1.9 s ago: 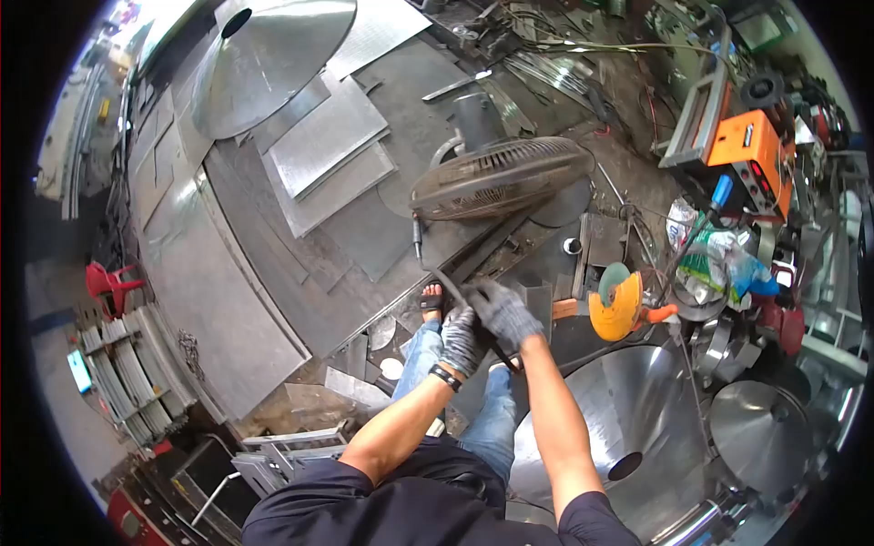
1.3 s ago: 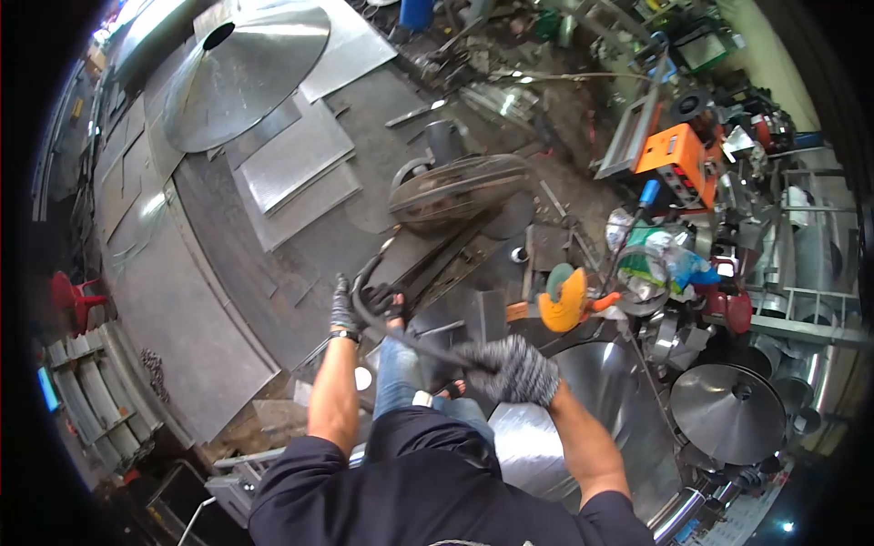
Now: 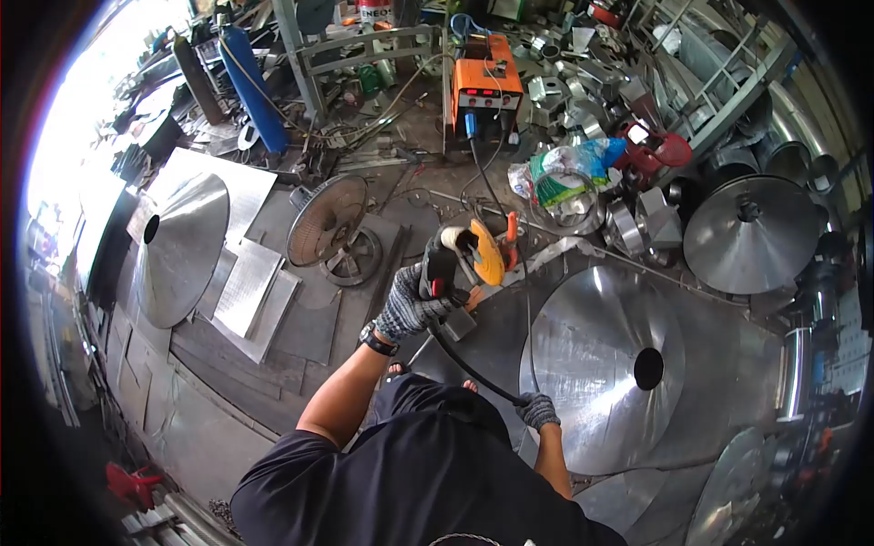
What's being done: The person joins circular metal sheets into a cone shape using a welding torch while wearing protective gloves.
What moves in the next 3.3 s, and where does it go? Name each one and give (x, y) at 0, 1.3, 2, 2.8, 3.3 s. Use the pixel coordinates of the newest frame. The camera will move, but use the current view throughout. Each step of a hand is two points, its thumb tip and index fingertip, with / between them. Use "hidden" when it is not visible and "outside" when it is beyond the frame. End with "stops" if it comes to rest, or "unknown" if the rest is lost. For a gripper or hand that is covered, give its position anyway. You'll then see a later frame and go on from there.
black welding torch with cable: (438, 266) (455, 232) (444, 243) (442, 226) (467, 219)
left hand: (455, 300)/(449, 285) (453, 240)/(451, 246) (443, 250)/(439, 252) (439, 237)/(442, 242) (469, 223)/(473, 231)
right hand: (518, 405)/(518, 402) (496, 363)/(499, 359) (417, 329)/(423, 333) (441, 315)/(442, 320) (462, 345)/(465, 345)

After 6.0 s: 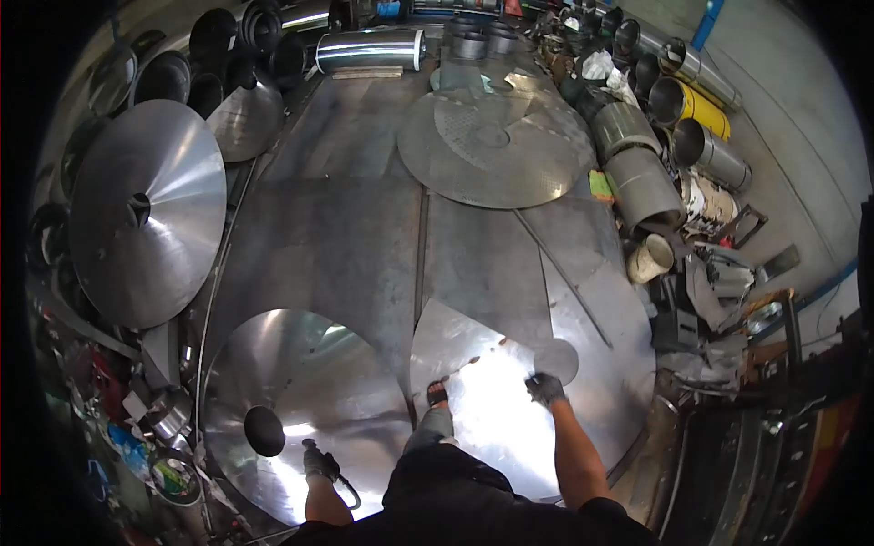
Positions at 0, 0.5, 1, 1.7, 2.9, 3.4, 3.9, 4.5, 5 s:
black welding torch with cable: (315, 457) (302, 373) (260, 329) (181, 206) (256, 363) (261, 383) stops
left hand: (325, 447)/(311, 435) (291, 363)/(313, 371) (255, 324)/(275, 325) (190, 202)/(187, 223) (267, 296)/(271, 298) (267, 320)/(268, 324) (280, 330)/(282, 331) (274, 323)/(278, 327) (275, 314)/(281, 320)
right hand: (522, 384)/(525, 380) (577, 317)/(581, 325) (425, 137)/(429, 138) (175, 220)/(184, 230) (260, 360)/(255, 362) (264, 381)/(260, 377) (268, 379)/(265, 380) stops

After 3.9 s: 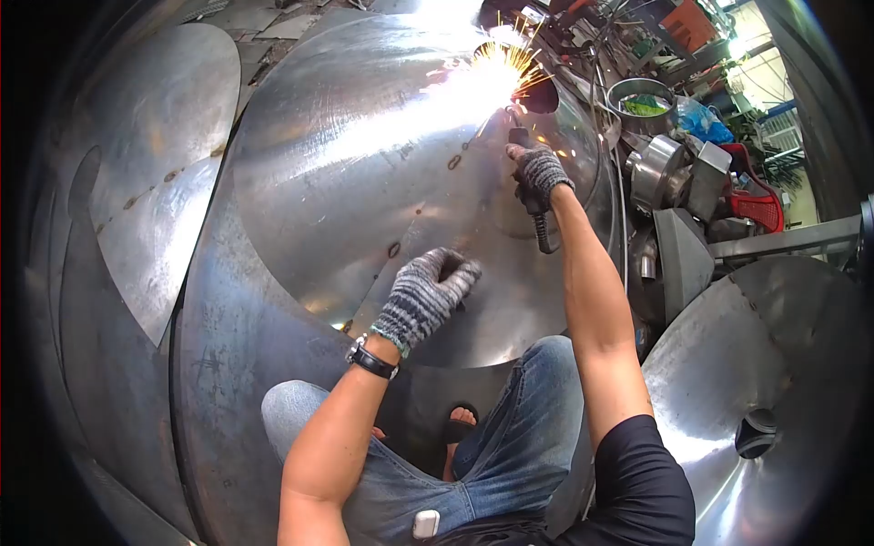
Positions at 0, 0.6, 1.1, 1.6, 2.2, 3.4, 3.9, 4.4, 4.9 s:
left hand: (473, 269)/(466, 273) (498, 297)/(483, 290) (494, 337)/(473, 323) (485, 337)/(460, 318) (487, 350)/(461, 333) (489, 350)/(467, 336) (496, 350)/(477, 336) stops
right hand: (509, 148)/(516, 157) (506, 146)/(510, 155) (502, 148)/(508, 156) (525, 136)/(526, 147) (514, 138)/(517, 164) (508, 143)/(508, 159) (510, 142)/(510, 155) (506, 176)/(510, 148) (502, 151)/(509, 156)

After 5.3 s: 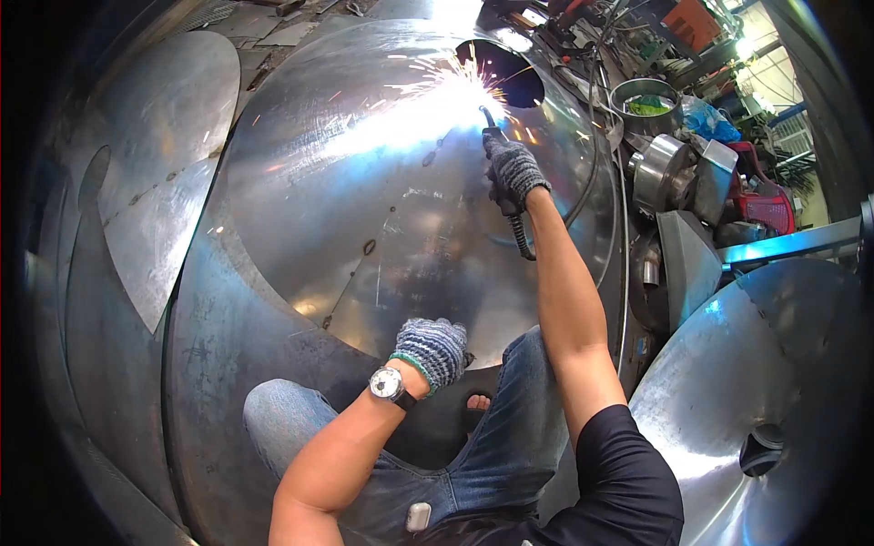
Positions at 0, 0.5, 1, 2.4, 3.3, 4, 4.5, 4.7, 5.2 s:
right hand: (483, 140)/(490, 160) (486, 138)/(491, 162) (475, 150)/(486, 156) (481, 138)/(486, 157) (481, 161)/(487, 156) (481, 144)/(487, 158) (483, 159)/(487, 161) (479, 151)/(485, 159) (482, 150)/(488, 159)

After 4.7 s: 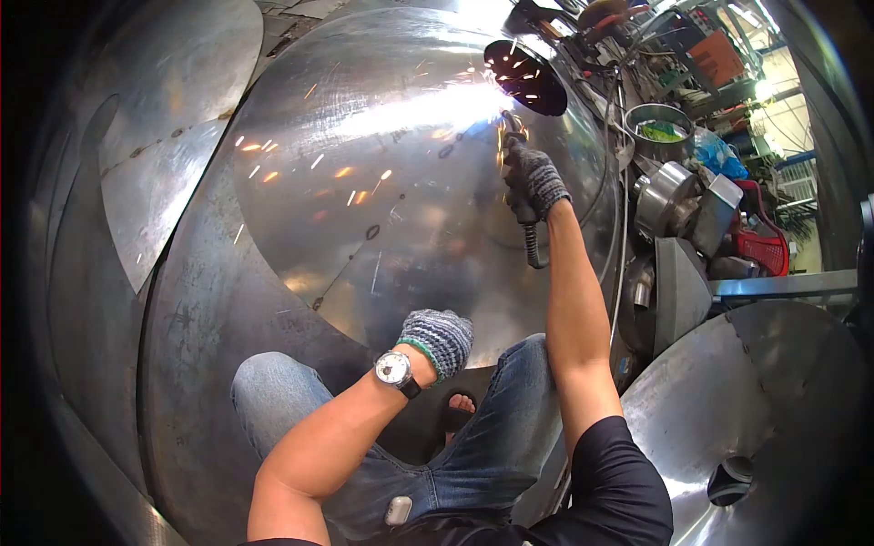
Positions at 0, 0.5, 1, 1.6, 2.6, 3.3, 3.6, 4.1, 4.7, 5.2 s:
black welding torch with cable: (515, 145) (516, 148) (513, 151) (513, 152) (513, 151) (511, 152) (513, 153) (500, 158) (448, 195) (492, 193)
left hand: (453, 344)/(454, 334) (453, 344)/(453, 333) (454, 343)/(453, 336) (455, 344)/(456, 333) (456, 346)/(456, 334) (458, 345)/(458, 335) (468, 348)/(458, 336) (488, 350)/(476, 337) (447, 262)/(457, 247) (500, 239)/(519, 225)
right hand: (500, 150)/(503, 159) (502, 150)/(506, 160) (506, 143)/(506, 165) (491, 170)/(507, 158) (502, 190)/(505, 153) (497, 169)/(502, 158) (501, 156)/(503, 167) (486, 153)/(498, 158) (443, 214)/(462, 203) (486, 200)/(499, 189)

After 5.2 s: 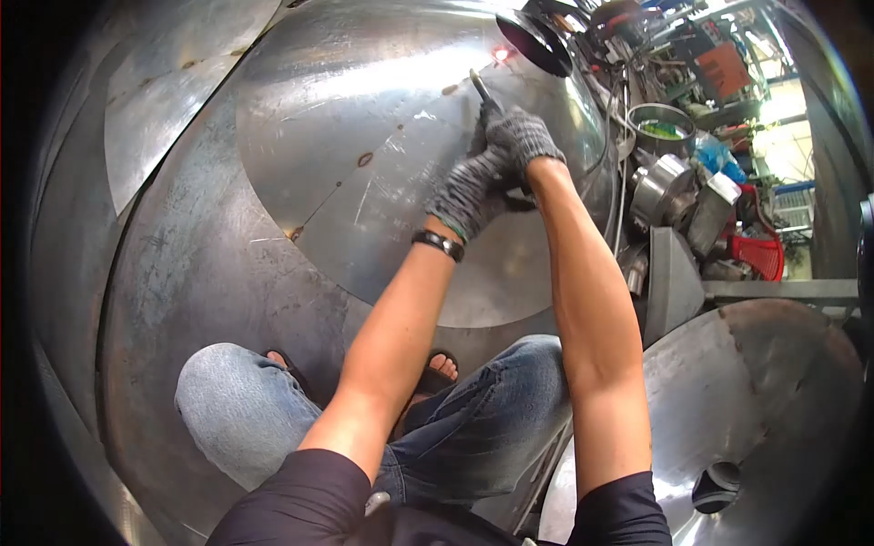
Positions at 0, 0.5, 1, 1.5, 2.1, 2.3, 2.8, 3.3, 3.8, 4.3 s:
black welding torch with cable: (492, 113) (467, 117) (466, 119) (462, 117) (468, 117) stops
left hand: (497, 142)/(517, 144) (483, 138)/(482, 128) (481, 130)/(481, 122) (483, 133)/(489, 125) (486, 133)/(489, 126) (482, 130)/(483, 126) (483, 134)/(487, 127) (483, 133)/(481, 123) (484, 132)/(486, 127) (485, 133)/(488, 129)
right hand: (484, 126)/(498, 122) (462, 106)/(482, 135) (465, 114)/(486, 127) (448, 102)/(468, 109) (457, 104)/(482, 123) (462, 103)/(486, 129) (456, 111)/(480, 131) (463, 112)/(487, 133) (457, 107)/(475, 127) (458, 121)/(483, 135)

